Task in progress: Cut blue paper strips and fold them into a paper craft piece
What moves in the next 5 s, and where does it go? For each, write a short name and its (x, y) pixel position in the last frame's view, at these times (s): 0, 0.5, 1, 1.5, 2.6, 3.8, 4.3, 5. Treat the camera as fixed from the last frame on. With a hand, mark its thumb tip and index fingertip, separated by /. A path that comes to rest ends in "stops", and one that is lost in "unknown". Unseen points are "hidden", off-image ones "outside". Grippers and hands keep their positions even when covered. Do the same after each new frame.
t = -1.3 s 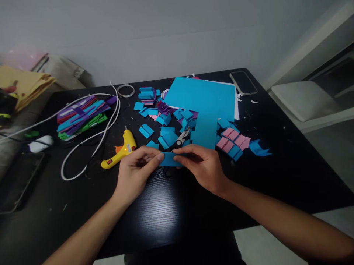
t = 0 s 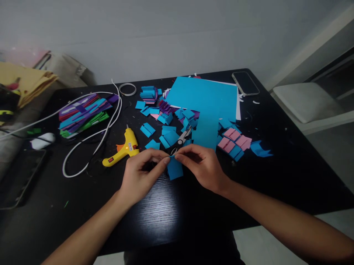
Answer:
folded blue paper strip: (174, 168) (173, 170) (172, 168) (173, 167) (170, 159) (172, 162) (172, 176) (163, 165)
left hand: (168, 159)/(169, 159) (169, 160)/(169, 162) (167, 158)/(167, 160) (166, 156)/(167, 159) (165, 155)/(165, 157) (167, 158)/(166, 152) (166, 162)/(170, 161) (159, 154)/(160, 156)

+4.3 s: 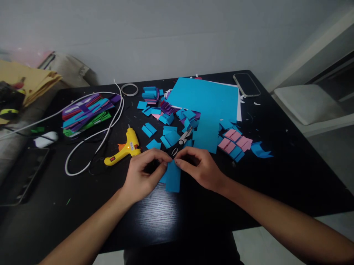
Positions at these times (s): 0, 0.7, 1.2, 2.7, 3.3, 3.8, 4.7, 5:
folded blue paper strip: (173, 175) (164, 165) (171, 173) (172, 158) (171, 155) (171, 158) (164, 156) (172, 169)
left hand: (167, 161)/(171, 160) (160, 153)/(161, 156) (170, 164)/(172, 166) (166, 162)/(168, 159) (169, 162)/(170, 155) (169, 160)/(171, 157) (147, 144)/(147, 145) (168, 154)/(166, 156)
right hand: (174, 160)/(174, 161) (180, 153)/(181, 156) (174, 164)/(175, 166) (178, 161)/(182, 157) (175, 161)/(176, 155) (176, 160)/(175, 157) (169, 173)/(169, 151) (175, 161)/(176, 149)

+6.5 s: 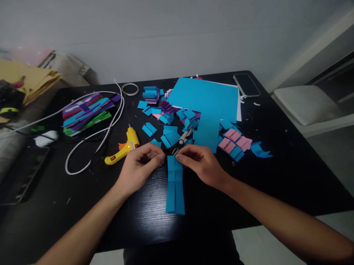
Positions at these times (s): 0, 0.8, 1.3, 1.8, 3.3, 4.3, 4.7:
folded blue paper strip: (175, 184) (168, 177) (174, 178) stops
left hand: (164, 155)/(163, 159) (171, 162)/(171, 161) (171, 161)/(171, 154) (171, 161)/(170, 158) (170, 162)/(170, 159) (171, 163)/(172, 158) (173, 166)/(174, 160)
right hand: (174, 157)/(176, 159) (174, 159)/(175, 152) (175, 161)/(174, 156) (174, 161)/(174, 157) (174, 159)/(176, 156) (173, 166)/(176, 156) (175, 169)/(175, 158)

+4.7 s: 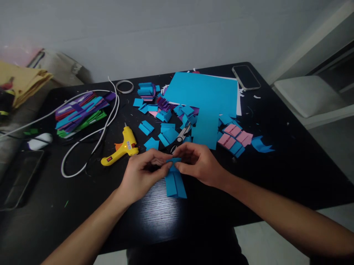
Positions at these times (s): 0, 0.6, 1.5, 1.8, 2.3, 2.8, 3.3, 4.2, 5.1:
folded blue paper strip: (175, 178) (174, 173) (183, 169) (177, 175) (177, 178) (176, 179) (181, 167) (176, 172) (173, 158)
left hand: (171, 164)/(172, 159) (171, 161)/(170, 155) (161, 162)/(158, 164) (169, 164)/(168, 165) (166, 167)/(164, 170) (171, 164)/(168, 167) (163, 162)/(161, 165) (166, 158)/(166, 156) (170, 162)/(170, 153)
right hand: (173, 168)/(173, 156) (170, 166)/(174, 164) (176, 160)/(179, 159) (171, 167)/(175, 164) (173, 167)/(176, 165) (169, 171)/(174, 167) (173, 163)/(177, 161) (171, 161)/(171, 157) (171, 160)/(175, 151)

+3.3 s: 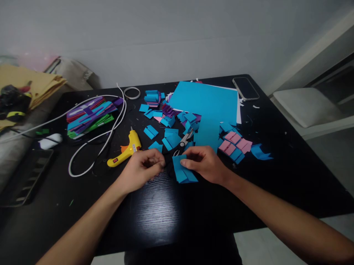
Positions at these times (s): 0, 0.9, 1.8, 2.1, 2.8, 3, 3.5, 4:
folded blue paper strip: (184, 170) (179, 175) (176, 162) (169, 157) (175, 167) (175, 174) (175, 170) (176, 166)
left hand: (166, 165)/(164, 168) (170, 161)/(170, 160) (173, 166)/(173, 157) (170, 157)/(167, 161) (172, 162)/(170, 164) (174, 162)/(170, 165) (172, 162)/(171, 161) (173, 163)/(165, 150)
right hand: (176, 167)/(180, 165) (174, 164)/(174, 161) (175, 163)/(178, 155) (172, 172)/(172, 156) (177, 166)/(176, 156) (180, 160)/(177, 159) (176, 164)/(178, 159) (176, 163)/(181, 153)

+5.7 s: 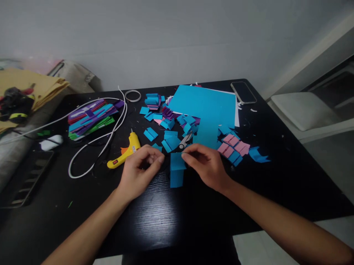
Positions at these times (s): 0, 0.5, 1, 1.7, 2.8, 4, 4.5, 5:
folded blue paper strip: (177, 169) (175, 167) (178, 172) (173, 179) (175, 178) (173, 181) (172, 174) (169, 166)
left hand: (162, 157)/(162, 160) (168, 161)/(167, 163) (174, 165)/(170, 167) (165, 165)/(174, 166) (169, 162)/(172, 164) (175, 169)/(174, 171) (171, 164)/(169, 166) (162, 156)/(163, 156)
right hand: (182, 154)/(183, 156) (178, 159)/(178, 155) (176, 164)/(181, 152) (178, 158)/(175, 160) (175, 164)/(176, 164) (176, 161)/(177, 163) (177, 158)/(178, 160) (180, 161)/(174, 158)

